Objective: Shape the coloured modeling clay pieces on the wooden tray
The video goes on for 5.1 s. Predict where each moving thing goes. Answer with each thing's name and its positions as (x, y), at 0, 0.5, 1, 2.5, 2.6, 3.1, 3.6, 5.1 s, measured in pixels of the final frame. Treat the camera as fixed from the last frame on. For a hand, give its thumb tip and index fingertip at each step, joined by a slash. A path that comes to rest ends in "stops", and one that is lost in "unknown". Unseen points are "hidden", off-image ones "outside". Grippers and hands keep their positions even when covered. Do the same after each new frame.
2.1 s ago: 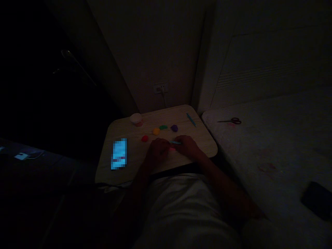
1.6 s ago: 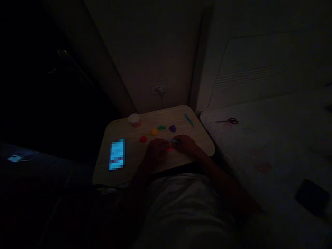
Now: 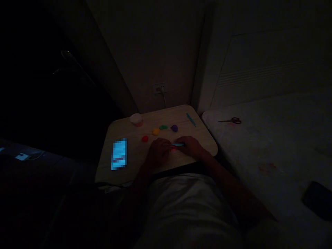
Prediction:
pink modeling clay piece: (173, 148) (169, 143) (169, 143) hidden hidden (166, 143) (166, 143) hidden
light blue sculpting tool: (178, 145) (175, 138) (175, 132) hidden hidden hidden hidden hidden
left hand: (169, 151)/(174, 149) (166, 145)/(166, 142) (167, 147)/(171, 144) (165, 153)/(169, 143) stops
right hand: (176, 147)/(175, 145) (171, 140)/(170, 141) (175, 133)/(173, 132) (167, 145)/(168, 146) (168, 146)/(167, 147) stops

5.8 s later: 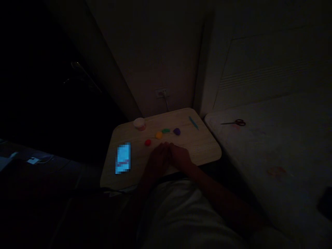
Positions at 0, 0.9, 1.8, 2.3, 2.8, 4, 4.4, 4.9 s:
left hand: (167, 158)/(170, 145) (171, 147)/(168, 141) (167, 155)/(173, 145) stops
right hand: (169, 149)/(170, 149) (176, 146)/(176, 145) (174, 149)/(174, 148) (175, 148)/(175, 149) (175, 148)/(177, 146) (176, 147)/(177, 145) (174, 148)/(173, 147) (174, 148)/(174, 147)

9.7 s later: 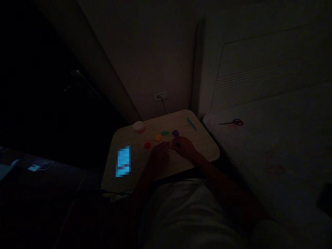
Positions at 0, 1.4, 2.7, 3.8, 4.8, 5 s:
light blue sculpting tool: hidden (173, 138) hidden (176, 140) (175, 145) (175, 145)
left hand: (166, 155)/(171, 145) (168, 149)/(167, 145) (164, 145)/(162, 142) (166, 147)/(162, 143) (168, 149)/(167, 149) (168, 149)/(167, 147)
right hand: (172, 147)/(173, 147) (177, 139)/(173, 141) (173, 148)/(170, 144) (175, 144)/(174, 145) (170, 149)/(171, 148) (171, 148)/(171, 147)

